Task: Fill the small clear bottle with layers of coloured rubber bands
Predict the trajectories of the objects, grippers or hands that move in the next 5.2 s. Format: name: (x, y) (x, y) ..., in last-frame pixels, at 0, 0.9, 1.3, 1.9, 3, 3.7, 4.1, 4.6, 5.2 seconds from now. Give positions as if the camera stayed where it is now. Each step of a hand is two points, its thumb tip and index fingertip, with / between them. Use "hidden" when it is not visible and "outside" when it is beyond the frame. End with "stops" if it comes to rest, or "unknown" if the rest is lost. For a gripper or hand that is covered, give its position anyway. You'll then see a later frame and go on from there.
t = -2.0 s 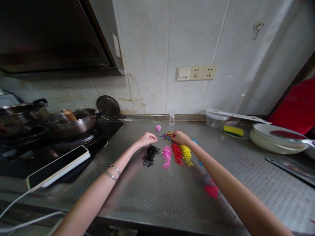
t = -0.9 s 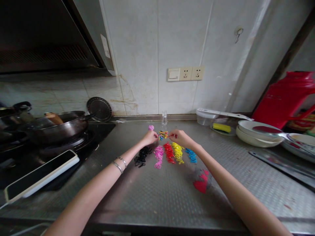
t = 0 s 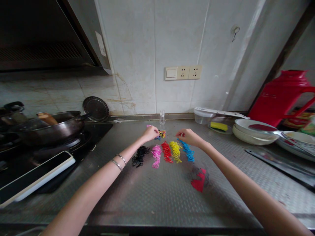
left hand: (159, 135)/(160, 136) (161, 135)/(161, 135) (148, 131)/(149, 135) (147, 132)/(148, 137) (161, 137)/(162, 137) (163, 135)/(164, 134) (163, 131)/(162, 132) (162, 134)/(161, 135) (158, 135)/(158, 136)
right hand: (180, 137)/(177, 137) (181, 136)/(177, 137) (170, 135)/(167, 134) (166, 135)/(165, 135) (181, 144)/(179, 144) (185, 146)/(183, 146) (183, 144)/(180, 145) (162, 138)/(161, 136) (160, 137)/(159, 137)

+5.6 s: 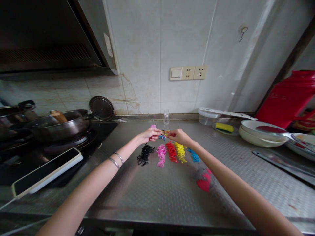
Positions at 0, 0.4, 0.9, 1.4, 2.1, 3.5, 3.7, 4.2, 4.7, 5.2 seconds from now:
black rubber band: (163, 133) (149, 142) hidden hidden hidden hidden hidden hidden hidden hidden
yellow rubber band: (166, 134) (178, 138) (181, 141) hidden hidden hidden hidden hidden hidden hidden
pink rubber band: hidden hidden hidden hidden hidden (165, 135) (165, 138) (162, 146) hidden hidden
left hand: (163, 134)/(162, 135) (149, 142)/(149, 142) (144, 137)/(145, 137) (135, 134)/(137, 133) (135, 135)/(137, 134) (135, 136)/(138, 135) (135, 136)/(138, 135) (155, 137)/(157, 136) (164, 137)/(165, 138) (165, 140)/(166, 141)
right hand: (169, 137)/(168, 138) (180, 139)/(179, 140) (184, 142)/(182, 142) (174, 137)/(173, 137) (166, 136)/(166, 137) (168, 137)/(166, 137) (167, 140)/(165, 141) (165, 146)/(163, 147) (168, 141)/(168, 142) (173, 137)/(173, 139)

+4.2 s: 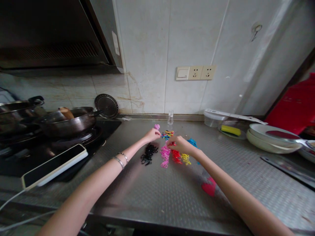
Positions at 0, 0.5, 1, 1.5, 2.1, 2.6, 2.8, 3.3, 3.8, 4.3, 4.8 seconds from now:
blue rubber band: hidden hidden hidden hidden hidden hidden hidden (166, 138) (170, 137) (191, 139) hidden
left hand: (159, 136)/(161, 136) (168, 137)/(169, 138) (169, 140)/(170, 141) (167, 140)/(168, 141) (168, 142)/(167, 142) (152, 134)/(151, 137) (150, 135)/(149, 138) (149, 136)/(149, 139) (149, 136)/(148, 140) (151, 135)/(151, 138) (169, 139)/(172, 139)
right hand: (170, 147)/(167, 148) (173, 142)/(172, 143) (178, 138)/(177, 140) (178, 139)/(178, 142) (179, 140)/(179, 142) (179, 141)/(177, 142) (176, 140)/(174, 141) (166, 140)/(168, 140) (169, 137)/(170, 139) (191, 138)/(191, 140) (194, 140)/(193, 140)

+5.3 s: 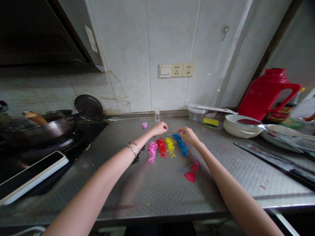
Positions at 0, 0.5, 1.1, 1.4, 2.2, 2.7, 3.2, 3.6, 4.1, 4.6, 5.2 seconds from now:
black rubber band: hidden hidden hidden (154, 134) (134, 142) hidden hidden hidden hidden hidden hidden
blue rubber band: hidden hidden hidden hidden hidden hidden hidden (151, 131) (173, 134) hidden hidden
left hand: (166, 131)/(168, 132) (159, 126)/(160, 129) (138, 129)/(140, 132) (138, 129)/(140, 132) (138, 130)/(140, 132) (144, 133)/(145, 133) (145, 134)/(146, 135) (151, 131)/(152, 133) (173, 134)/(173, 133) (144, 128)/(143, 130) (144, 131)/(144, 132)
right hand: (179, 133)/(178, 133) (181, 133)/(179, 133) (167, 133)/(164, 132) (157, 135)/(153, 133) (143, 143)/(136, 142) (167, 134)/(163, 134) (170, 135)/(166, 135) (174, 130)/(171, 130) (182, 127)/(179, 126) (164, 134)/(161, 134) (154, 136)/(152, 137)

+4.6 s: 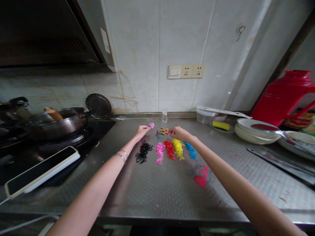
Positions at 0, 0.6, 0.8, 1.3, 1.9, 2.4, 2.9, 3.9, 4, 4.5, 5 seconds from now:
blue rubber band: hidden (159, 134) (166, 134) (186, 135) hidden hidden hidden hidden hidden hidden hidden
blue rubber band: hidden hidden hidden hidden hidden hidden hidden (170, 133) (179, 133) hidden hidden
left hand: (151, 128)/(151, 130) (151, 131)/(151, 132) (152, 134)/(153, 134) (155, 135)/(157, 135) (170, 134)/(171, 135) (171, 130)/(170, 132) (152, 129)/(151, 133) (152, 132)/(152, 133) stops
right hand: (172, 135)/(168, 134) (162, 137)/(160, 137) (169, 135)/(167, 135) (189, 137)/(186, 136) (193, 132)/(190, 131) (192, 132)/(189, 131) (171, 136)/(169, 135) (172, 134)/(171, 134) (180, 134)/(179, 134) (195, 136)/(192, 136) (184, 135)/(182, 134)

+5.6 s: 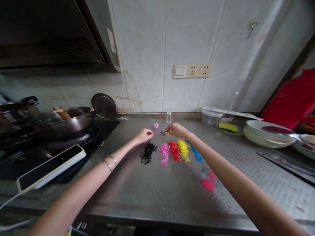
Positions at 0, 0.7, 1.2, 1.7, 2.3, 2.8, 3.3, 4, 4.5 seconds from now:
left hand: (154, 135)/(155, 136) (145, 129)/(146, 133) (146, 130)/(147, 134) (157, 136)/(157, 136) (163, 135)/(164, 137) (180, 140)/(181, 140) (158, 128)/(158, 130) (158, 128)/(158, 132) (166, 134)/(166, 134)

